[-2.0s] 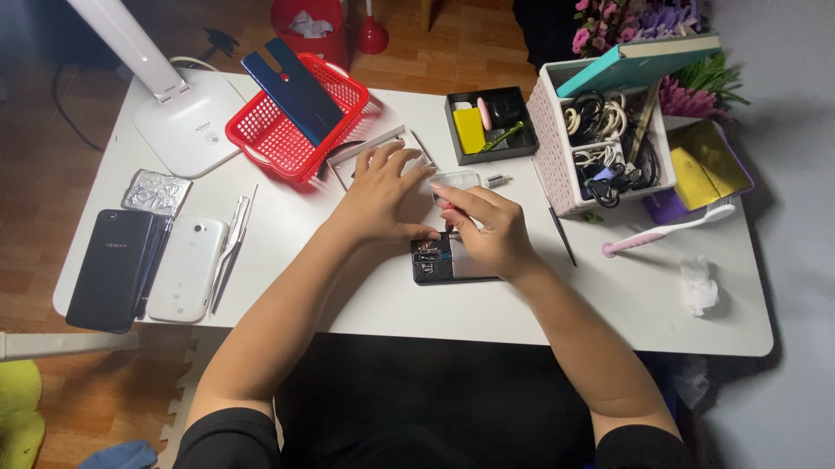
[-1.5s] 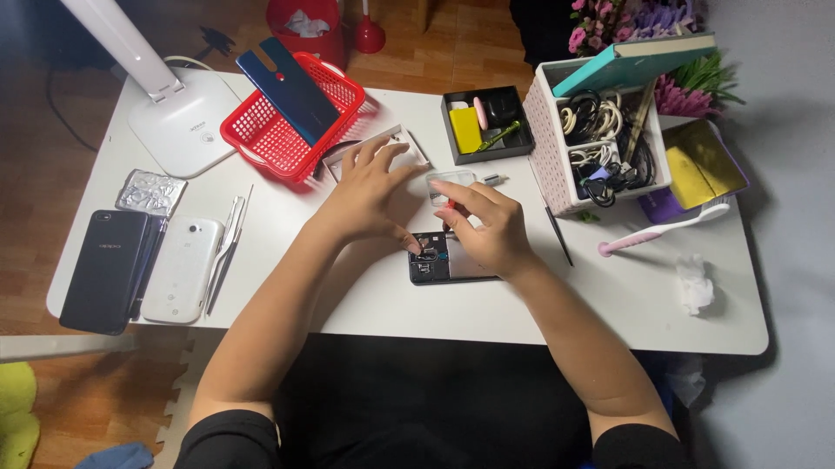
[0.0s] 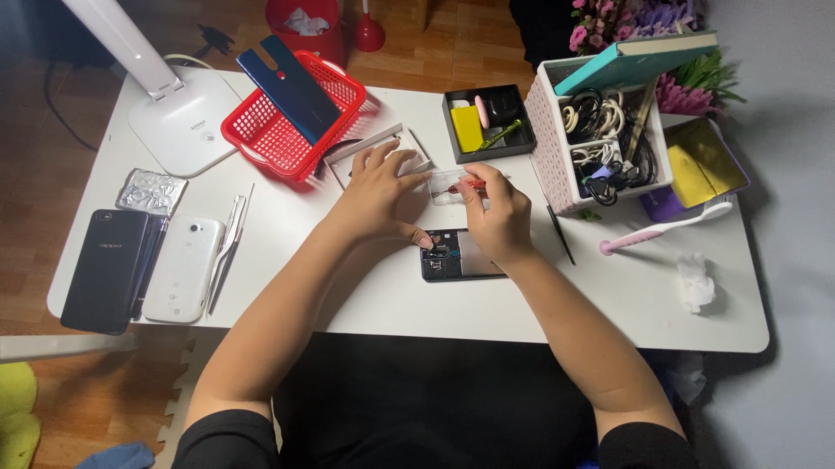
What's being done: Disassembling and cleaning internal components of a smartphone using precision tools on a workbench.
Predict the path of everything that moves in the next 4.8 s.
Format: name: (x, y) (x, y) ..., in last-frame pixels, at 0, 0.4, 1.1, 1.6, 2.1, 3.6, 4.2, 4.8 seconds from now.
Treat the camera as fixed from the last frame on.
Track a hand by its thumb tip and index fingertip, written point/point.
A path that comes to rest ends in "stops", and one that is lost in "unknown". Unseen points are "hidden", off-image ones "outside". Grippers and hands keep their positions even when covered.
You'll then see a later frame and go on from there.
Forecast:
red precision screwdriver: (471, 185) (472, 184) (477, 186) (464, 194) (456, 196) (459, 196) (455, 200) (449, 206)
right hand: (460, 183)/(467, 169) (468, 179)/(473, 164) (485, 171)/(497, 146) (470, 177)/(477, 151) (460, 183)/(467, 155) (462, 182)/(469, 156) (456, 189)/(462, 162) (447, 195)/(453, 164)

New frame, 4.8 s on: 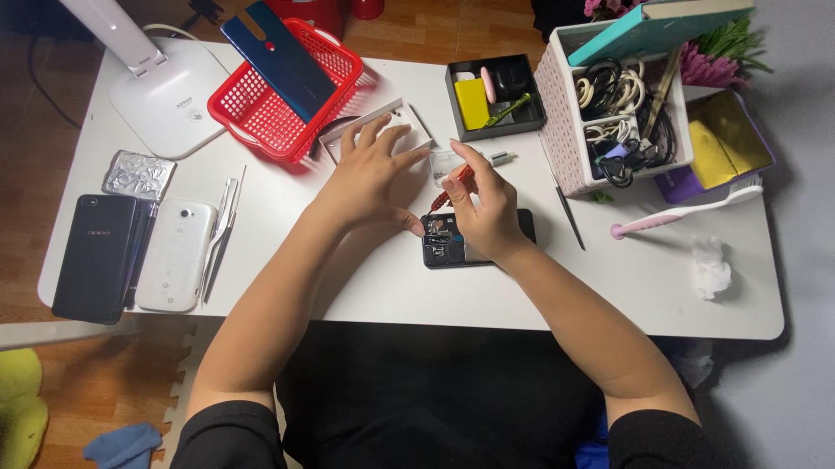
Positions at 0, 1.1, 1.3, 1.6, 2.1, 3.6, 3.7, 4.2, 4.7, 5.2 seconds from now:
red precision screwdriver: (451, 189) (437, 193) (437, 198) (431, 196) (430, 202) (432, 200) (433, 202) (436, 193) stops
right hand: (449, 178)/(456, 143) (439, 187)/(426, 148) (422, 199)/(423, 164) (423, 193)/(419, 163) (420, 203)/(418, 179) (421, 203)/(417, 174) (418, 208)/(421, 172) (425, 201)/(421, 154) (428, 195)/(415, 160) (434, 197)/(418, 159)

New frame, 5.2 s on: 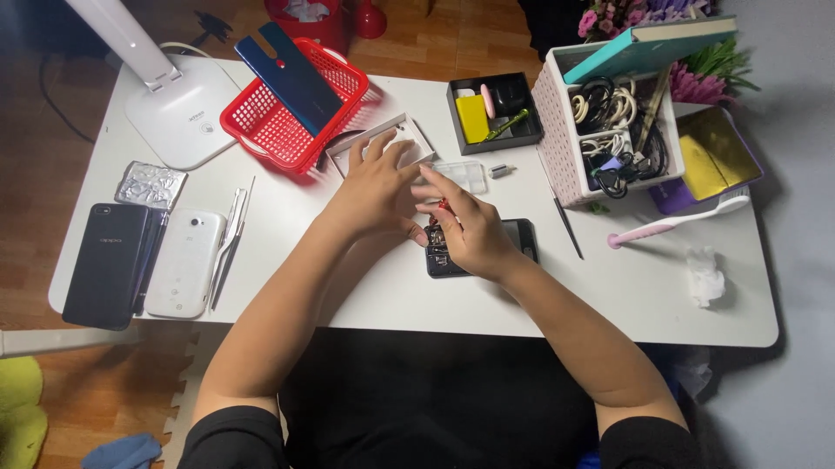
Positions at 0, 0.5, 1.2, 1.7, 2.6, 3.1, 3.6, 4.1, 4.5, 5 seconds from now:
red precision screwdriver: (442, 205) (448, 202) (477, 172) (473, 176) (494, 168) (494, 173) (490, 175) (491, 178) (487, 181) (484, 182)
left hand: (425, 251)/(422, 173) (426, 251)/(424, 172) (433, 250)/(430, 174) (432, 251)/(431, 175) (442, 191)/(439, 187) stops
right hand: (437, 206)/(423, 169) (434, 208)/(434, 170) (466, 171)/(476, 144) (460, 174)/(465, 148) (496, 162)/(522, 131) (494, 168)/(517, 136) (487, 170)/(508, 140) (491, 174)/(512, 142) (486, 179)/(504, 149) (483, 178)/(500, 149)

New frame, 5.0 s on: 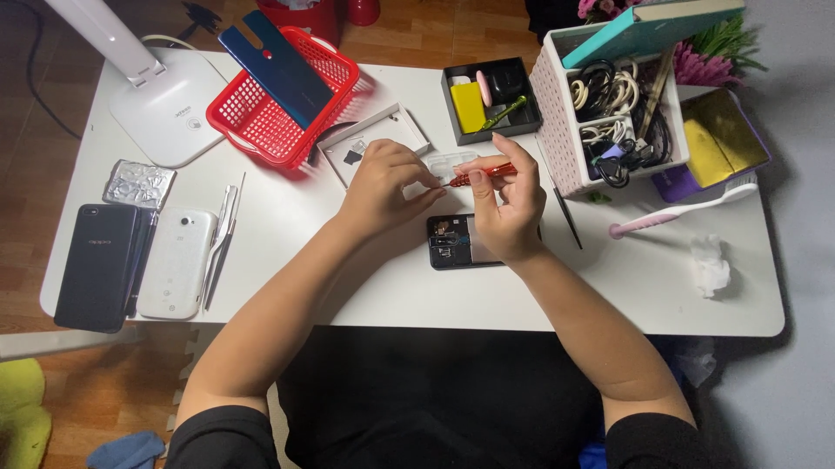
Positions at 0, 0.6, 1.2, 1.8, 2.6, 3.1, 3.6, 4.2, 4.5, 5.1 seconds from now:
red precision screwdriver: (480, 175) (489, 171) (458, 189) (454, 193) (447, 199) stops
left hand: (439, 189)/(433, 185) (441, 226)/(433, 165) (425, 245)/(425, 171) (420, 220)/(421, 166) stops
right hand: (479, 171)/(496, 140) (487, 167)/(514, 127) (451, 190)/(462, 150) (444, 193)/(450, 157) (435, 204)/(437, 170) (433, 205)/(433, 175) stops

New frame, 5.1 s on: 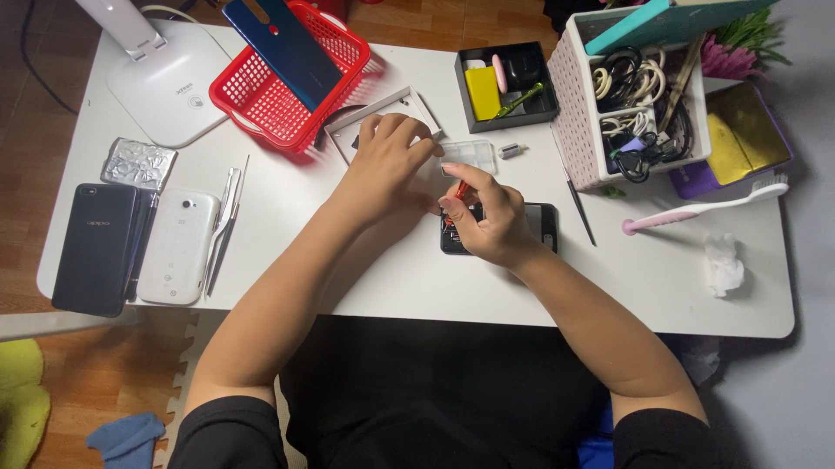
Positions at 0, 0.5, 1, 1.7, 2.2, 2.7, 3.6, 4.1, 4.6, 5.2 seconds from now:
red precision screwdriver: (461, 191) (460, 192) (451, 195) (451, 209) (450, 203) (452, 203) (453, 206) (451, 204) (455, 201) (464, 188)
right hand: (446, 196)/(446, 168) (446, 195)/(446, 170) (443, 197)/(432, 165) (435, 218)/(431, 181) (437, 204)/(419, 172) (443, 204)/(430, 176) (438, 210)/(429, 180) (441, 205)/(420, 178) (442, 202)/(440, 182) (452, 193)/(455, 155)

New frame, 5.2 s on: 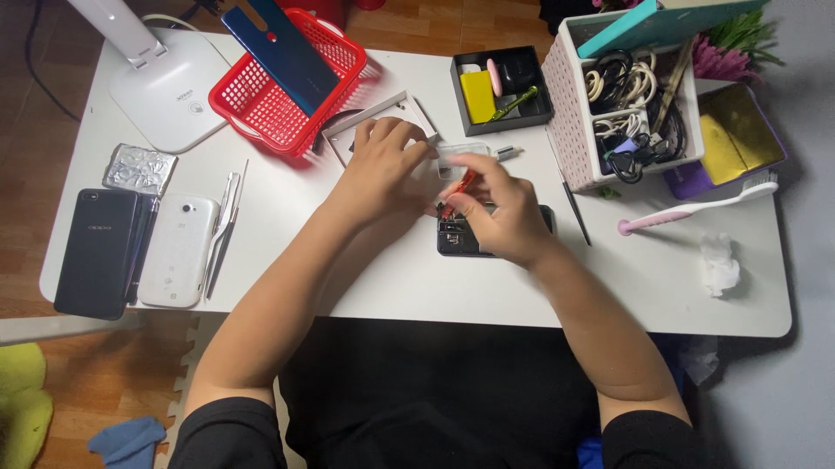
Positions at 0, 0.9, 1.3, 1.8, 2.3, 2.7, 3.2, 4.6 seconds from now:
red precision screwdriver: (459, 189) (469, 164) (470, 161) (497, 153) (473, 168) (466, 173) (465, 175) (451, 184)
left hand: (423, 205)/(428, 159) (425, 210)/(429, 160) (425, 210)/(428, 159) (444, 214)/(431, 170) (446, 194)/(424, 159) (446, 191)/(424, 157) (445, 191)/(424, 153) (430, 181)/(422, 150)
right hand: (448, 194)/(450, 157) (465, 165)/(468, 149) (465, 163)/(468, 142) (496, 144)/(528, 103) (465, 161)/(484, 125) (459, 165)/(474, 130) (458, 169)/(472, 133) (444, 187)/(438, 151)

